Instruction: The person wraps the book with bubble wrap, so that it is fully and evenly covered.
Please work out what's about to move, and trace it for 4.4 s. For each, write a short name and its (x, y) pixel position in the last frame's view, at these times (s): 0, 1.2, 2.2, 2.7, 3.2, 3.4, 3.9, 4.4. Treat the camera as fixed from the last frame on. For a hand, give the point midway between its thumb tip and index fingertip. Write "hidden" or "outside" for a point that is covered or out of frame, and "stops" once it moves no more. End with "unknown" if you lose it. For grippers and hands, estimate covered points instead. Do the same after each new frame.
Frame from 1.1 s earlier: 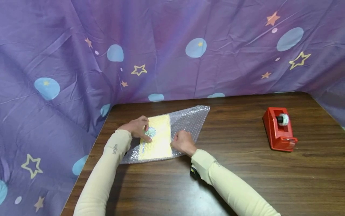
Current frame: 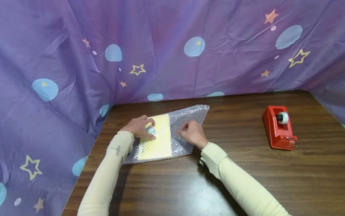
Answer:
bubble wrap sheet: (168, 134) (169, 134) (161, 133) (155, 133) (153, 133) (152, 134) (152, 135) (149, 136)
left hand: (160, 132) (160, 132) (160, 132) (160, 130) (159, 129) (157, 130) (152, 132) (144, 122)
right hand: (185, 131) (195, 120) (179, 113) (170, 116) (167, 131) (166, 133) (165, 134) (165, 137)

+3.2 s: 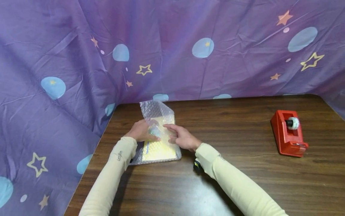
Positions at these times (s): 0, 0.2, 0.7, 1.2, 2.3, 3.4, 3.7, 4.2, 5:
bubble wrap sheet: (158, 134) (157, 135) (157, 136) (154, 137) (150, 140) (151, 139) (153, 138) (158, 135) (159, 134)
left hand: (164, 131) (162, 131) (157, 133) (149, 123) (121, 157) (139, 153) (140, 156) (146, 154) (161, 155)
right hand: (172, 133) (171, 134) (170, 135) (170, 138) (170, 138) (171, 138) (171, 139) (165, 138) (170, 136)

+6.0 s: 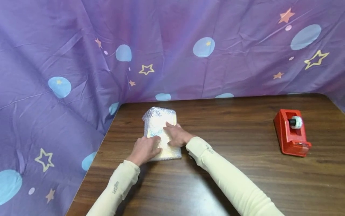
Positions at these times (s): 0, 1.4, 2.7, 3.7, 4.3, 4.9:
piece of clear tape: hidden hidden hidden (308, 147) (300, 152) (267, 142)
right hand: (172, 135) (295, 154) (307, 149) (308, 153) (306, 158) (273, 149)

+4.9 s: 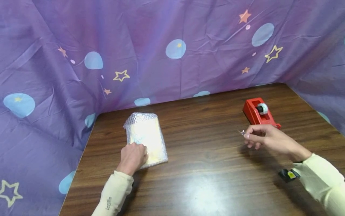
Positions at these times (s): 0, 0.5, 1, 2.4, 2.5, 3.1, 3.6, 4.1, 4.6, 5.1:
piece of clear tape: (242, 133) (220, 129) (202, 128) (160, 139) (154, 139) (144, 146) (140, 146) (142, 145) (144, 144) hidden
left hand: (148, 154) (147, 154) (147, 154) (148, 153) (148, 153) (150, 150) (148, 149) (151, 148) (148, 147) (147, 149)
right hand: (247, 138) (227, 136) (209, 136) (167, 141) (161, 139) (149, 138) (149, 137) (149, 139) (150, 137) (153, 136)

